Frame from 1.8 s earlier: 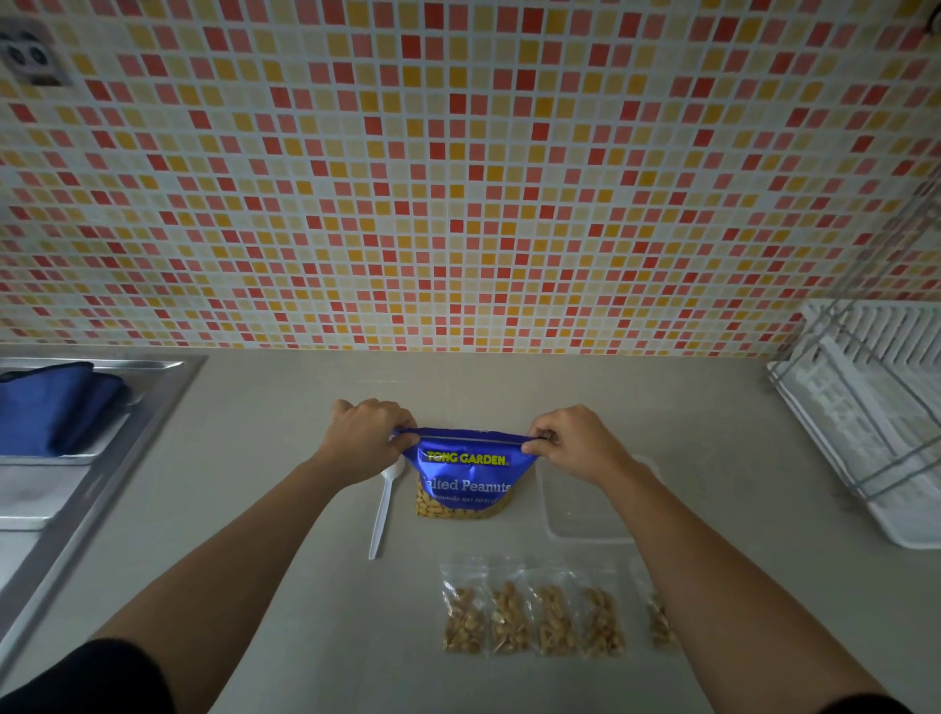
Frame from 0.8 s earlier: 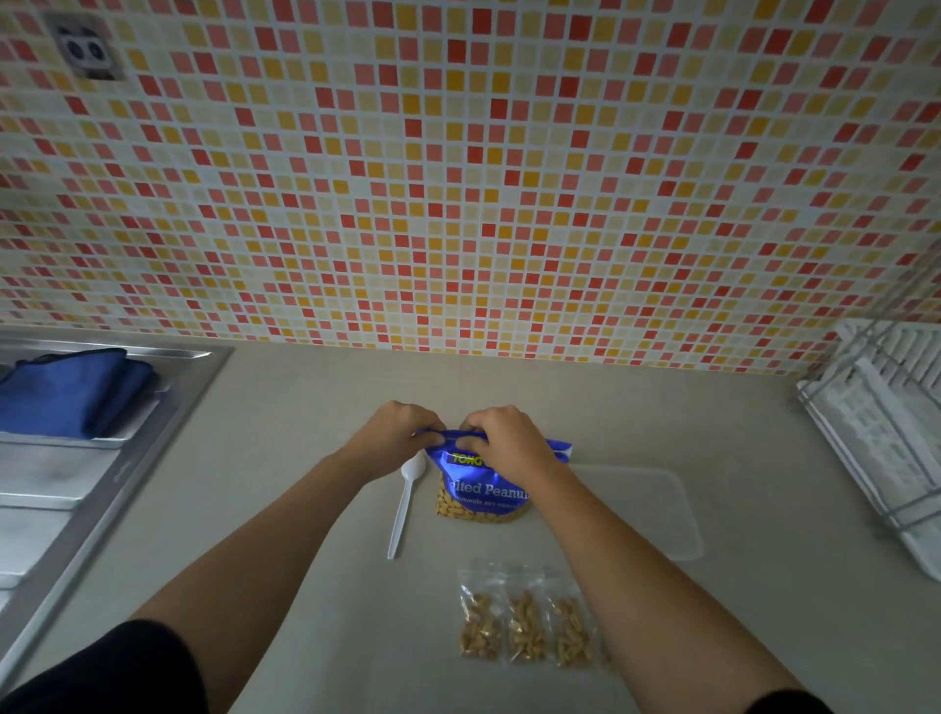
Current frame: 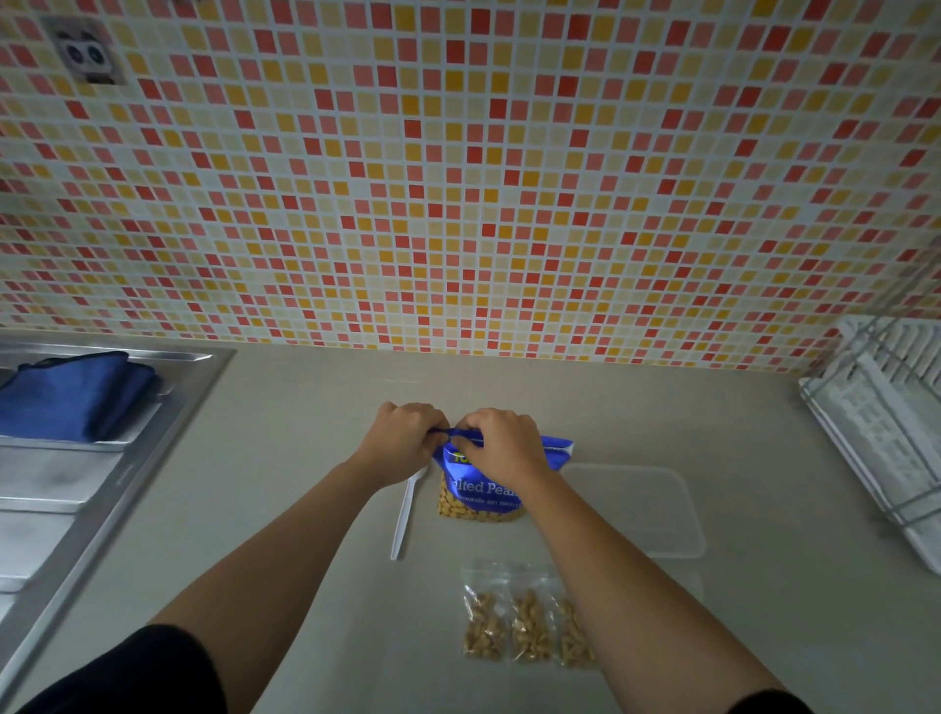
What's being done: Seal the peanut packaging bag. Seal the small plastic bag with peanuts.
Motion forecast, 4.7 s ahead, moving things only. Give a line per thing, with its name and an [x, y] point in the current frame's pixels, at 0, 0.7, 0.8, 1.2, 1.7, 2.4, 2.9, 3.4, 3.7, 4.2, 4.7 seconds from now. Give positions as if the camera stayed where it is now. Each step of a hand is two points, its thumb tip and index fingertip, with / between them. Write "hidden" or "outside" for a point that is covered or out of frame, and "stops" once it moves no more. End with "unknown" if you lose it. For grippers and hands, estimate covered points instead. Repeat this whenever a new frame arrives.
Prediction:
small clear bag of peanuts: [484, 615] [484, 615] [484, 615] [484, 615] [484, 615] [484, 615] [482, 608] [484, 614] [476, 593] [454, 620] [453, 631]
left hand: [439, 424]/[443, 426] [444, 431]/[444, 428] [444, 432]/[444, 428] [440, 433]/[439, 428] [436, 429]/[433, 403] [463, 572]/[460, 566] [484, 578]/[484, 577] [460, 581]/[455, 587] [463, 599]/[458, 586] [432, 617]/[431, 604] [463, 595]/[454, 576]
right hand: [453, 431]/[454, 427] [498, 435]/[501, 435] [506, 437]/[507, 435] [550, 443]/[551, 444] [562, 453]/[555, 423] [507, 576]/[502, 580] [491, 575]/[491, 575] [492, 572]/[493, 576] [503, 567]/[491, 560] [537, 583]/[528, 562] [532, 589]/[536, 567]

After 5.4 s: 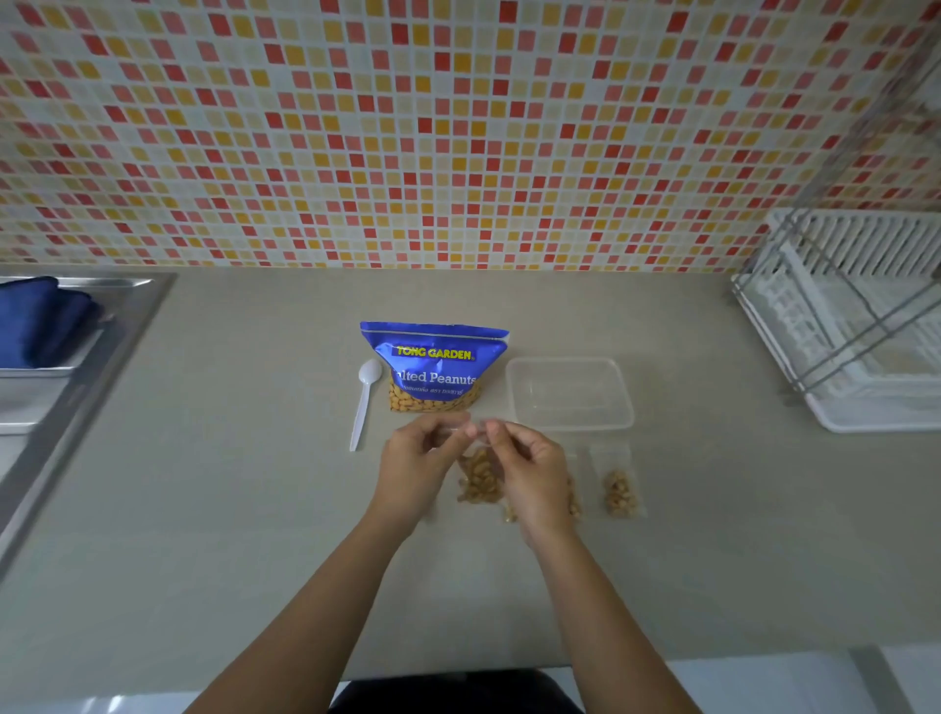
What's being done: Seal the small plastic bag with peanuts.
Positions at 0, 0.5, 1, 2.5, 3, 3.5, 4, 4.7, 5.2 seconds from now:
small clear bag of peanuts: [479, 465] [475, 472] [474, 471] hidden hidden hidden hidden hidden [447, 494]
small clear bag of peanuts: [512, 505] [512, 505] [512, 505] [506, 489] [519, 468] [537, 467] [498, 475] [487, 492] [493, 497]
small clear bag of peanuts: [572, 498] [572, 498] [572, 498] hidden hidden hidden hidden [545, 486] [528, 491]
left hand: [473, 426]/[472, 421] [459, 433]/[456, 442] [463, 470]/[459, 467] [498, 447]/[502, 449] [517, 427]/[517, 426] [514, 429]/[511, 436] [485, 470]/[482, 467] [481, 491]/[476, 494] [526, 456]/[524, 450]
right hand: [485, 419]/[476, 424] [485, 424]/[476, 436] [498, 427]/[488, 426] [517, 453]/[518, 445] [531, 428]/[528, 428] [545, 423]/[544, 427] [561, 464]/[547, 444] [556, 479]/[547, 459] [550, 452]/[547, 444]

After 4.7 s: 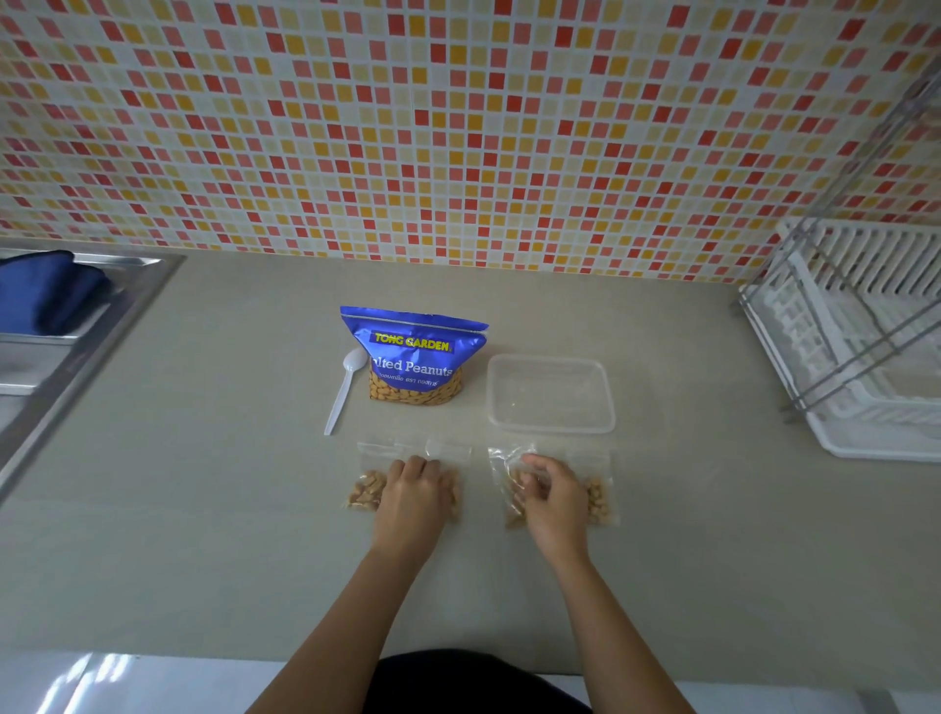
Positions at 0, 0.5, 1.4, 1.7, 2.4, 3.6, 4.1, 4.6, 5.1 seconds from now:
small clear bag of peanuts: [516, 486] [491, 487] [514, 483] [501, 488] [483, 491] stops
small clear bag of peanuts: [595, 492] [595, 492] [595, 492] [595, 492] [574, 486] [514, 493] [528, 496] [535, 483] [517, 495]
left hand: [445, 484]/[442, 487] [491, 450]/[490, 444] [493, 448]/[489, 456] [496, 480]/[498, 478] [472, 487]/[457, 478] [515, 456]/[512, 452] [513, 453]/[513, 461] [517, 488]/[508, 471] [504, 500]/[498, 497]
right hand: [526, 479]/[519, 458] [515, 448]/[514, 441] [532, 445]/[526, 454] [536, 450]/[520, 452] [571, 495]/[575, 467] [526, 451]/[518, 450] [537, 447]/[532, 450] [557, 448]/[547, 444] [531, 473]/[536, 463]

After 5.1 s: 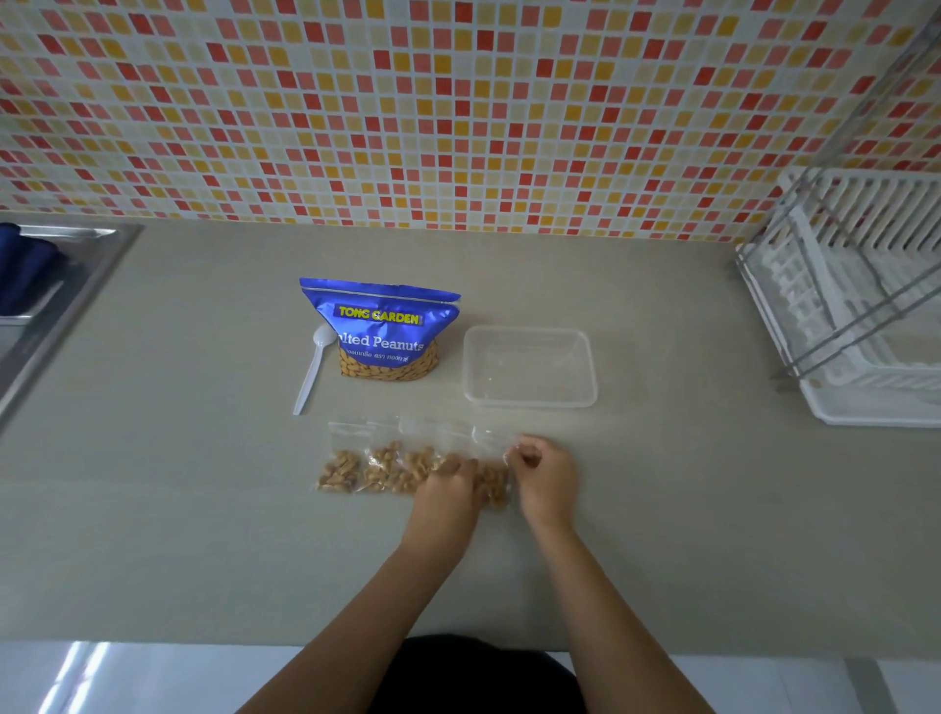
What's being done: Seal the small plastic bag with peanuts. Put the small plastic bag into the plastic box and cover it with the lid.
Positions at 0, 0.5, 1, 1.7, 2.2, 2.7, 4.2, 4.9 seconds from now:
small clear bag of peanuts: [382, 459] [382, 459] [382, 459] [382, 459] [382, 459] [382, 459] [425, 473] [451, 466]
small clear bag of peanuts: [422, 458] hidden hidden hidden hidden hidden [475, 472] [515, 367]
small clear bag of peanuts: [456, 456] [456, 456] [456, 456] [456, 456] [456, 456] [456, 456] [506, 475] [537, 364]
small clear bag of peanuts: [494, 473] [490, 476] [490, 476] [490, 476] [490, 476] [490, 476] [538, 481] [563, 366]
clear plastic box lid: [529, 367] [529, 367] [527, 359] [657, 398] [637, 405] stops
left hand: [479, 479]/[474, 475] [472, 381]/[458, 382] [479, 381]/[454, 367] [468, 384]/[458, 356] [458, 388]/[448, 380] [469, 386]/[451, 366] [499, 472]/[479, 463] [520, 369]/[516, 363]
right hand: [509, 450]/[515, 438] [578, 392]/[607, 380] [575, 393]/[597, 371] [667, 454]/[710, 422] [652, 439]/[687, 412] [625, 448]/[631, 419] [516, 506]/[536, 469] [563, 383]/[575, 344]

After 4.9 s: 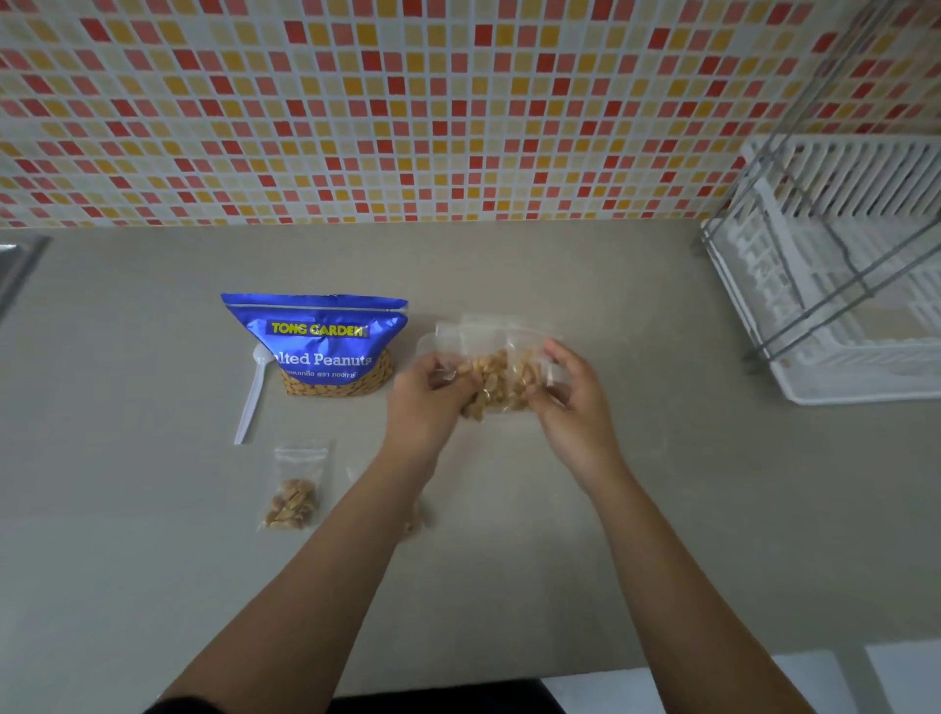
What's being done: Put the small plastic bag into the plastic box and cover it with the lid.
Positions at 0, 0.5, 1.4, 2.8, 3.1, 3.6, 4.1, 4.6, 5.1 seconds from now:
small clear bag of peanuts: [294, 493] [294, 493] [320, 489] [484, 394] [481, 394] hidden hidden hidden hidden
small clear bag of peanuts: [407, 512] [407, 512] [380, 513] [501, 392] [498, 392] hidden hidden hidden hidden
small clear bag of peanuts: [470, 377] [475, 384] [449, 400] hidden hidden hidden hidden hidden hidden
small clear bag of peanuts: [496, 371] [493, 381] [479, 390] hidden hidden hidden hidden hidden hidden
small clear bag of peanuts: [523, 371] [513, 381] [514, 392] hidden hidden hidden hidden hidden hidden
clear plastic box lid: [611, 395] [611, 395] [611, 395] [611, 395] [611, 395] [611, 395] [595, 397] [593, 337] [490, 375]
left hand: [477, 377]/[472, 371] [452, 373]/[449, 373] [306, 478]/[317, 461] [457, 399]/[462, 374] [451, 437]/[456, 422] [421, 402]/[422, 377] [420, 405]/[421, 381] [436, 375]/[443, 360] [432, 391]/[415, 367]
right hand: [526, 388]/[536, 344] [515, 401]/[523, 372] [404, 512]/[394, 484] [517, 408]/[507, 380] [516, 404]/[504, 375] [580, 437]/[634, 407] [587, 438]/[635, 416] [664, 357]/[678, 340] [552, 381]/[566, 352]

